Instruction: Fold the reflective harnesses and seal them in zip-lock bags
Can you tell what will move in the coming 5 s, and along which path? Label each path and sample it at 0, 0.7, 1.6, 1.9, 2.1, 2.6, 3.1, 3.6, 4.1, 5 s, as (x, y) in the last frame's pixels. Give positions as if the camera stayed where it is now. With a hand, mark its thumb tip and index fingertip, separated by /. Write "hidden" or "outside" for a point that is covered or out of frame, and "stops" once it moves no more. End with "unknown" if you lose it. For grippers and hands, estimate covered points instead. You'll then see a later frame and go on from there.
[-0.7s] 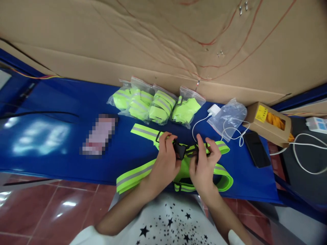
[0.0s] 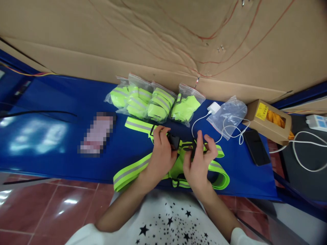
neon yellow reflective harness: (179, 161) (181, 162) (173, 148) (173, 152) (174, 161) (172, 168) (172, 160) (171, 160) (177, 150) (179, 150)
left hand: (172, 150)/(173, 130) (178, 163)/(180, 144) (186, 129)/(185, 115) (184, 129)/(184, 121) (186, 143)/(188, 134) (189, 147)/(189, 139) (192, 164)/(194, 153) (190, 157)/(191, 148) (191, 161)/(197, 165) (190, 160)/(199, 151)
right hand: (191, 151)/(201, 132) (182, 170)/(191, 137) (186, 111)/(183, 123) (183, 119)/(185, 107) (182, 131)/(179, 120) (180, 132)/(177, 120) (186, 123)/(187, 116) (173, 149)/(175, 120) (187, 122)/(193, 136) (175, 134)/(177, 123)

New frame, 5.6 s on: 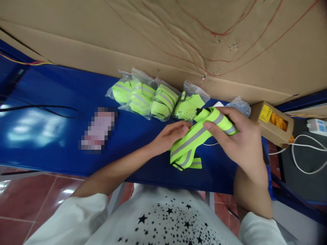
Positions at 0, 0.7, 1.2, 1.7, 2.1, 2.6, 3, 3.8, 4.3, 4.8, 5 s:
neon yellow reflective harness: (198, 136) (198, 138) (191, 142) (186, 144) (181, 154) (191, 143) (196, 153) (188, 151) (192, 157) (180, 181) (173, 197)
left hand: (189, 128)/(194, 133) (182, 143)/(192, 124) (195, 162)/(196, 163) (195, 155)/(195, 155) (190, 157)/(198, 154) (193, 172)/(197, 159) (191, 188)/(190, 174) (190, 162)/(193, 155) (203, 169)/(205, 144) (195, 186)/(193, 171) (184, 199)/(184, 187)
right hand: (204, 124)/(210, 112) (206, 133)/(209, 119) (198, 126)/(199, 117) (194, 125)/(189, 116) (180, 138)/(184, 122) (195, 132)/(200, 130) (199, 134)/(198, 128) (200, 132)/(193, 123) (197, 145)/(198, 118) (184, 170)/(184, 143) (178, 179)/(178, 158)

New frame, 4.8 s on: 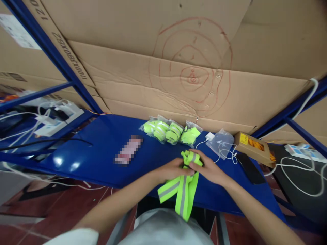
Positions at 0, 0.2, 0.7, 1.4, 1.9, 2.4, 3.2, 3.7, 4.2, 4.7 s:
neon yellow reflective harness: (187, 177) (183, 196) (184, 181) (187, 159) (188, 164) (187, 158) (178, 155) (175, 155) (172, 152) (175, 155)
left hand: (197, 174)/(196, 172) (190, 191)/(191, 190) (187, 188)/(189, 177) (192, 179)/(191, 160) (184, 172)/(183, 172) (182, 177)/(178, 148) (180, 162)/(174, 150) (174, 153)/(176, 140) (169, 144)/(173, 138) (170, 142)/(176, 141)
right hand: (189, 165)/(188, 152) (186, 180)/(185, 168) (182, 173)/(184, 159) (187, 159)/(189, 152) (192, 159)/(192, 155) (193, 157)/(192, 154) (181, 155)/(188, 142) (185, 152)/(185, 150) (187, 151)/(182, 152) (173, 160)/(173, 169)

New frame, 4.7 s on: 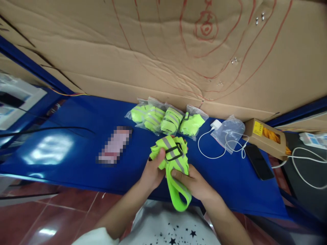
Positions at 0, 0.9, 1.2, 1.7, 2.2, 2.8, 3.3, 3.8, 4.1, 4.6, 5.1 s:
neon yellow reflective harness: (173, 161) (180, 155) (178, 152) (177, 162) (177, 168) (169, 155) (178, 166) (177, 173) (183, 168) (185, 171) (193, 173)
left hand: (165, 147)/(175, 140) (188, 179)/(175, 139) (187, 167)/(174, 138) (180, 175)/(172, 153) (181, 173)/(172, 157) (171, 155)/(158, 150) (169, 158)/(176, 161) (171, 164)/(178, 153) (180, 161)/(175, 147) (182, 161)/(182, 151) unknown
right hand: (171, 170)/(171, 177) (183, 169)/(181, 167) (182, 170)/(180, 167) (180, 174)/(182, 165) (175, 183)/(171, 163) (192, 157)/(189, 145) (183, 167)/(187, 168) (188, 163)/(176, 154) (195, 168)/(192, 168) (195, 161)/(199, 171) (202, 155)/(186, 148)

